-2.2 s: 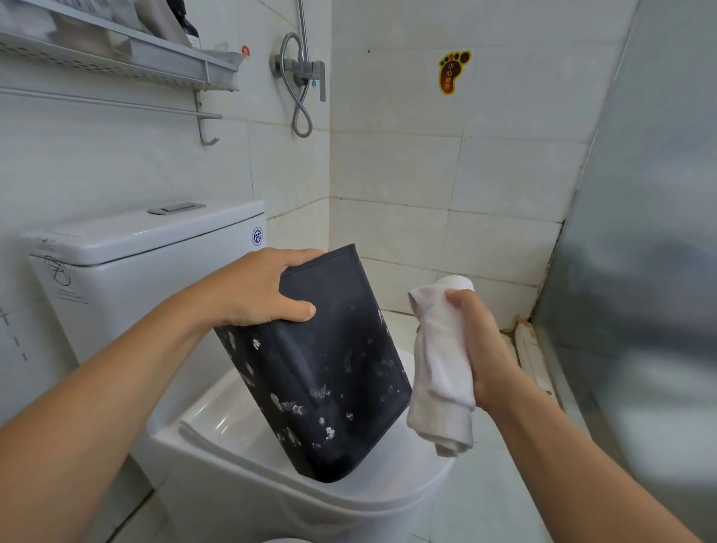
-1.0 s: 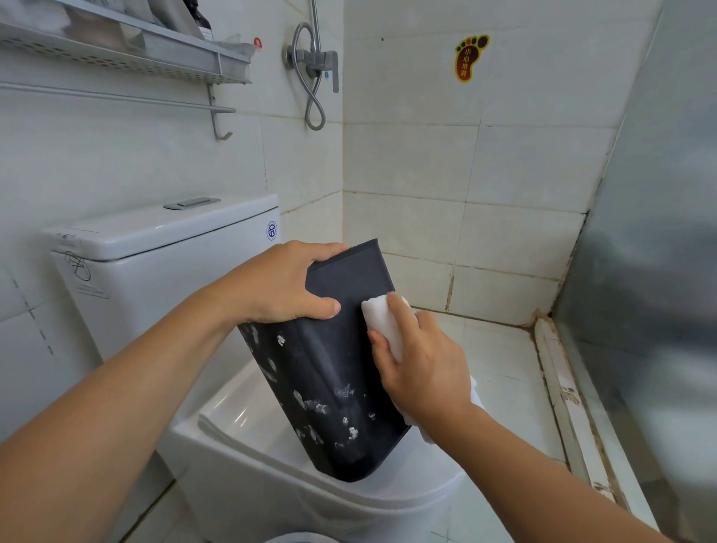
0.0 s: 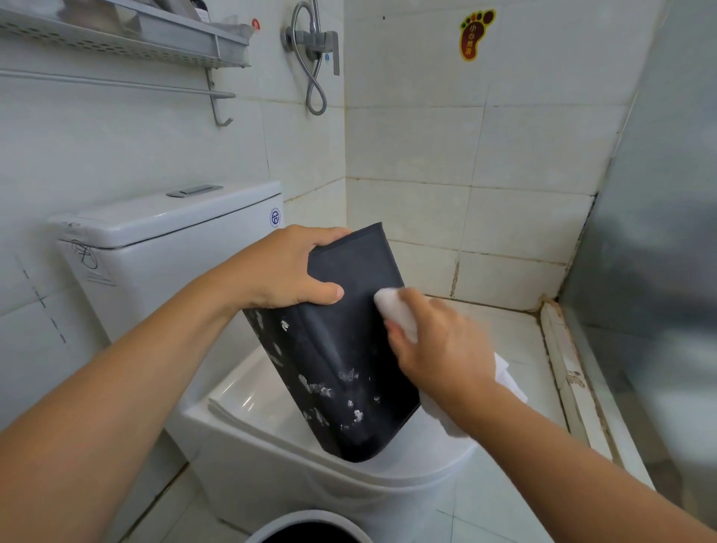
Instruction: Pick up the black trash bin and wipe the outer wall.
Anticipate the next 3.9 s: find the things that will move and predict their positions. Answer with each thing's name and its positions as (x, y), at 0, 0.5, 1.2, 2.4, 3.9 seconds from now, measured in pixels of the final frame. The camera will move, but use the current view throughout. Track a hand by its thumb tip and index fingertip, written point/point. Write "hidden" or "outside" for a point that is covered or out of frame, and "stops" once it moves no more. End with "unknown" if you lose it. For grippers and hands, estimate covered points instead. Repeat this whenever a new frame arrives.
black rectangular trash bin: (338, 345) (327, 341) (318, 337) (321, 337) (323, 341)
white cloth: (403, 322) (373, 358) (359, 351) (356, 364) (365, 366)
left hand: (344, 291)/(373, 241) (337, 291)/(361, 244) (331, 290)/(350, 242) (342, 294)/(360, 248) (329, 289)/(349, 249)
right hand: (391, 322)/(400, 304) (363, 369)/(369, 341) (349, 359)/(359, 337) (342, 369)/(350, 345) (359, 372)/(362, 349)

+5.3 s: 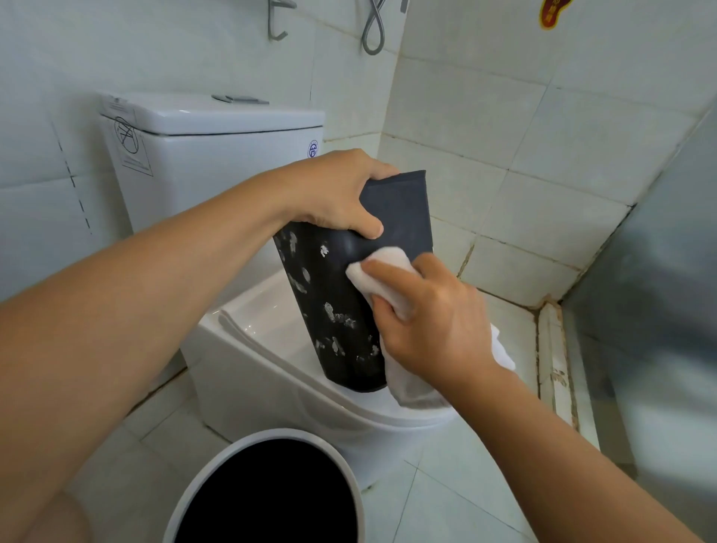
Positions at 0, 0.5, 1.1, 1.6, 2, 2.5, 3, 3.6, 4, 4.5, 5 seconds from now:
black rectangular trash bin: (347, 269) (344, 272) (349, 273) (359, 277) (363, 281) (376, 284) (370, 285) (374, 286) (378, 289) (376, 288) (368, 283)
white cloth: (387, 293) (384, 292) (390, 296) (400, 325) (436, 384) (455, 311) (446, 334) (453, 329) (449, 285) (441, 288) (459, 353)
left hand: (377, 230)/(398, 205) (375, 229)/(393, 202) (383, 231)/(403, 197) (384, 232)/(404, 191) (388, 234)/(413, 189) (393, 233)/(425, 179) (391, 234)/(419, 181) (396, 235)/(427, 187) (400, 237)/(430, 181) (396, 236)/(425, 179) (385, 231)/(411, 178)
right hand: (378, 295)/(367, 272) (378, 298)/(367, 273) (378, 299)/(372, 270) (387, 324)/(375, 296) (411, 319)/(399, 295) (471, 268)/(467, 258) (443, 285)/(453, 267) (441, 300)/(438, 274) (439, 257)/(442, 230) (429, 267)/(433, 236) (447, 311)/(442, 293)

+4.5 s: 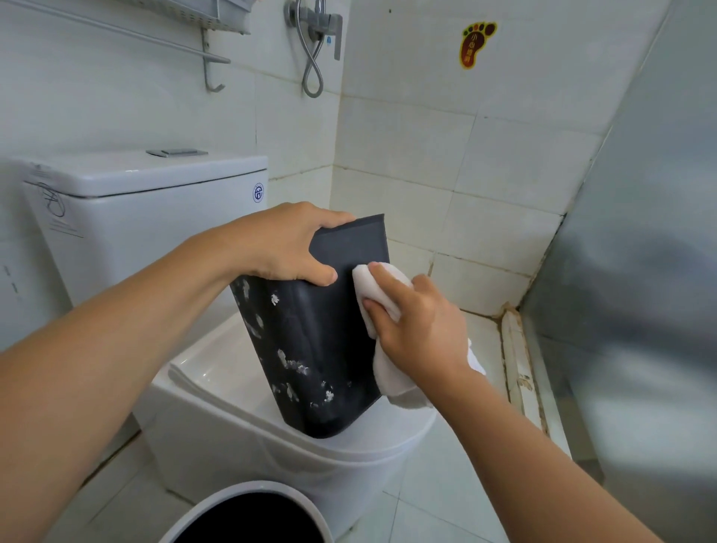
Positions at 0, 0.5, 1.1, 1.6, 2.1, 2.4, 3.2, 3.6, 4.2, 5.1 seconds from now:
black rectangular trash bin: (320, 327) (313, 323) (313, 321) (313, 320) (314, 319) (312, 323) (305, 324) (308, 319) stops
white cloth: (383, 319) (409, 379) (407, 364) (422, 390) (367, 407) (380, 332) (366, 355) (330, 398) (342, 410) (331, 384)
left hand: (334, 275)/(357, 218) (322, 271)/(344, 218) (318, 269)/(348, 230) (323, 270)/(349, 224) (322, 271)/(347, 232) (326, 272)/(350, 230) (322, 272)/(349, 237) (313, 269)/(341, 235) (320, 274)/(344, 242) (314, 272)/(340, 235)
right hand: (369, 301)/(371, 270) (393, 340)/(388, 322) (394, 325)/(393, 311) (412, 343)/(421, 349) (348, 372)/(359, 326) (365, 324)/(386, 282) (350, 345)/(379, 293) (332, 420)/(321, 358) (341, 424)/(335, 386) (329, 401)/(326, 368)

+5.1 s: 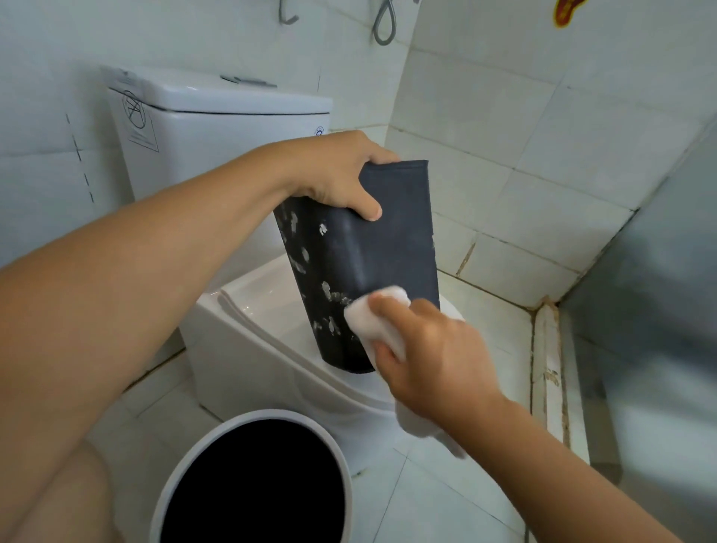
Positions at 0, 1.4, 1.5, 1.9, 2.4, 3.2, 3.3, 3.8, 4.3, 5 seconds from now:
black rectangular trash bin: (361, 262) (360, 264) (361, 265) (378, 273) (361, 268) (375, 271) (373, 271) (369, 264) (361, 265) (375, 267)
white cloth: (379, 327) (437, 348) (454, 333) (449, 288) (423, 260) (467, 276) (457, 273) (404, 313) (405, 253) (435, 212)
left hand: (377, 215)/(408, 182) (384, 215)/(412, 182) (382, 214)/(409, 177) (438, 263)/(439, 186) (409, 250)/(427, 196) (413, 217)/(431, 164) (406, 217)/(430, 167) (393, 202)/(422, 178) (394, 204)/(421, 174) (436, 100)/(436, 167)
right hand: (375, 343)/(376, 311) (432, 294)/(445, 285) (455, 276)/(456, 292) (450, 239)/(468, 252) (430, 220)/(454, 199) (457, 238)/(496, 204) (446, 246)/(483, 205) (400, 333)/(395, 293) (399, 272)/(402, 233) (431, 216)/(444, 177)

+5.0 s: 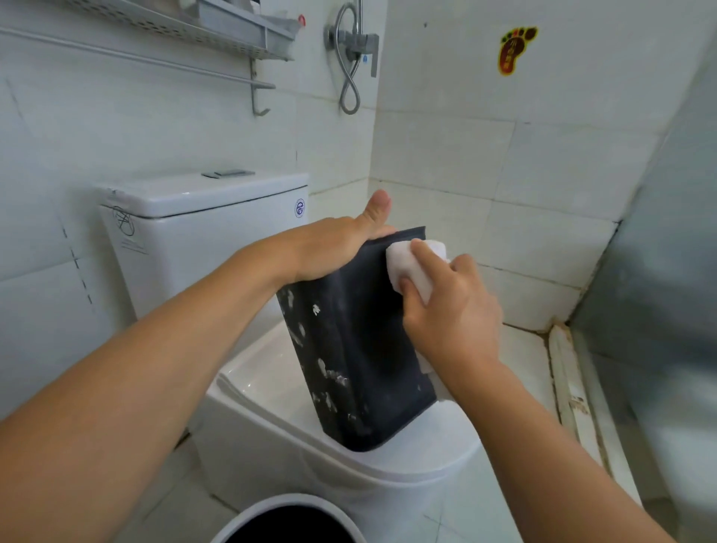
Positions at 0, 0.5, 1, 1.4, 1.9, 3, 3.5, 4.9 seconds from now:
black rectangular trash bin: (361, 339) (358, 338) (354, 334) (355, 333) (349, 328) (354, 330) (346, 327) (345, 329)
white cloth: (412, 274) (409, 281) (414, 361) (438, 340) (424, 369) (370, 407) (360, 408) (389, 358)
left hand: (388, 186)/(406, 233) (408, 222)/(409, 236) (371, 258)/(385, 226) (366, 261)/(381, 225) (359, 253)/(373, 226) (362, 260)/(381, 240) (353, 260)/(368, 242) (356, 260)/(374, 237)
right hand: (408, 279)/(414, 241) (405, 289)/(405, 251) (416, 363)/(403, 333) (435, 344)/(433, 318) (423, 377)/(418, 352) (394, 453)/(365, 410) (373, 432)/(350, 389) (401, 382)/(390, 353)

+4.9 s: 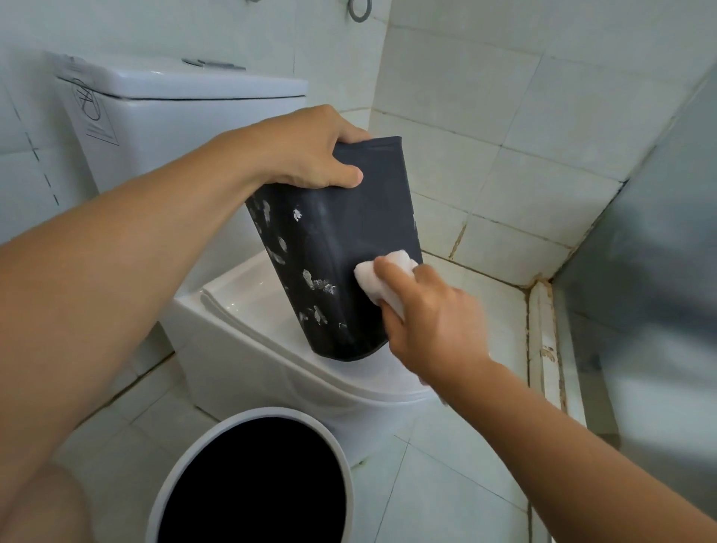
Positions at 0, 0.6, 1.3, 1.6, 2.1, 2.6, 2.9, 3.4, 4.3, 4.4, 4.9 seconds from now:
black rectangular trash bin: (339, 249) (337, 246) (341, 250) (338, 249) (346, 249) (359, 253) (359, 253) (361, 251) (351, 249) stops
white cloth: (383, 282) (365, 286) (373, 343) (417, 299) (423, 273) (414, 314) (449, 262) (414, 318) (413, 285) (390, 310) (411, 304)
left hand: (359, 172)/(380, 149) (352, 174)/(370, 160) (354, 174)/(377, 161) (357, 172)/(372, 152) (356, 178)/(352, 159) (394, 177)/(357, 159) (415, 183)/(365, 165) (417, 185)/(362, 167) (408, 184)/(353, 168) stops
right hand: (393, 307)/(385, 278) (396, 336)/(350, 294) (377, 364)/(354, 328) (404, 293)/(429, 247) (413, 284)/(426, 242) (405, 331)/(414, 281) (433, 259)/(465, 220) (414, 338)/(417, 293) (407, 302)/(425, 270) (388, 331)/(403, 296) (408, 321)/(426, 291)

